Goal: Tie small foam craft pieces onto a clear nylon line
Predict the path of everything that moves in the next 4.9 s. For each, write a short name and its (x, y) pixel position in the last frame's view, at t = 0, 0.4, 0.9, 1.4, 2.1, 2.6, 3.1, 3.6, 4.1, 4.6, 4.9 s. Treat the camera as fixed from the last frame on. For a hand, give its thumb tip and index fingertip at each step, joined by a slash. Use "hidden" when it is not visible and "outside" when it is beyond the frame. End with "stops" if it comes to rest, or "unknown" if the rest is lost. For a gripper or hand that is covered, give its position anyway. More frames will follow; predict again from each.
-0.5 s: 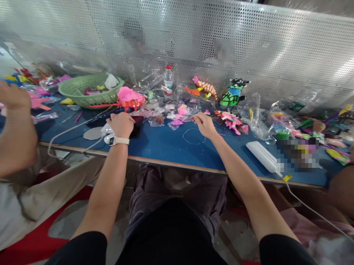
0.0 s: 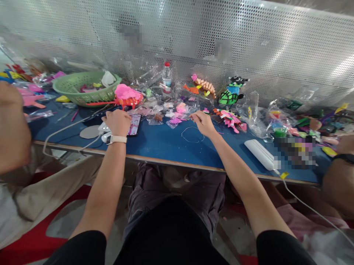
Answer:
thin clear line loop: (192, 141) (193, 141) (193, 141) (190, 140) (189, 139) (195, 141) (192, 143) (190, 135) (193, 127) stops
left hand: (126, 118)/(131, 118) (127, 118)/(131, 120) (168, 117)/(173, 118) (188, 117)/(190, 117) (189, 119)/(189, 121) (189, 127)/(189, 127) (191, 121)/(193, 122) (191, 113)/(192, 115) (185, 111)/(187, 116) (185, 111)/(186, 117) (186, 108)/(187, 115)
right hand: (193, 114)/(187, 120) (193, 115)/(187, 121) (193, 112)/(189, 116) (192, 115)/(188, 116) (199, 107)/(199, 111) (199, 110)/(196, 114) (194, 115)/(194, 117) (194, 116)/(195, 119) (199, 112)/(200, 114) (206, 108)/(204, 109) (202, 107)/(200, 111)

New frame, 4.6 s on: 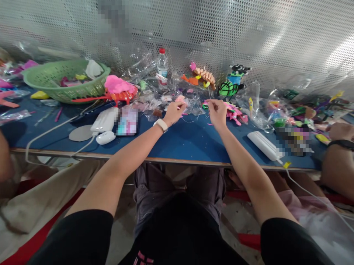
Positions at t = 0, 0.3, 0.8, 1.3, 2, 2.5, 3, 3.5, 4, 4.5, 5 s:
thin clear line loop: (193, 121) (192, 121) (191, 122) (191, 126) (194, 131) (195, 131) (196, 131) (195, 131) (197, 127) (193, 127) (193, 127)
left hand: (186, 104)/(186, 110) (187, 101)/(187, 109) (194, 105)/(191, 111) (192, 105)/(185, 112) (194, 106)/(191, 115) (195, 107)/(193, 116) (193, 113)/(193, 115) (194, 110)/(193, 114) (194, 108)/(191, 114) (197, 105)/(189, 114) (196, 105)/(191, 111)
right hand: (208, 100)/(204, 102) (205, 100)/(202, 103) (205, 102)/(201, 103) (201, 104)/(198, 105) (204, 102)/(201, 101) (206, 102)/(201, 101) (208, 104)/(204, 99) (199, 105)/(196, 107) (197, 108)/(193, 108) (191, 110)/(193, 109) (193, 107)/(195, 110)

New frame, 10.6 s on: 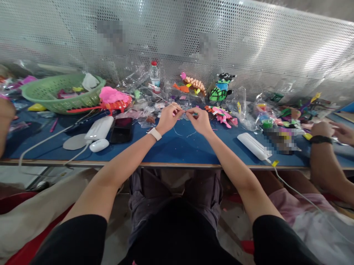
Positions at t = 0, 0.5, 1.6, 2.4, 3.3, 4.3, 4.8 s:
thin clear line loop: (185, 135) (186, 136) (187, 137) (190, 133) (185, 129) (189, 128) (189, 131)
right hand: (185, 113)/(184, 116) (186, 112)/(185, 114) (185, 110)/(189, 119) (186, 116)/(189, 119) (184, 116)/(189, 118) (189, 111)/(191, 113) (185, 112)/(190, 115)

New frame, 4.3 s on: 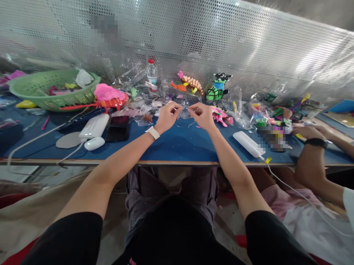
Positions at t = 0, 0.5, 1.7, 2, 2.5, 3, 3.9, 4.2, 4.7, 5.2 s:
thin clear line loop: (185, 126) (185, 129) (183, 136) (184, 135) (187, 141) (185, 140) (181, 133) stops
left hand: (182, 108)/(181, 113) (185, 109)/(183, 114) (181, 113)/(179, 117) (181, 113)/(179, 118) (185, 119)/(183, 123) (185, 118)/(182, 121) (181, 111)/(178, 116) stops
right hand: (185, 110)/(187, 111) (182, 110)/(187, 113) (180, 111)/(180, 115) (207, 86)/(206, 90) unknown

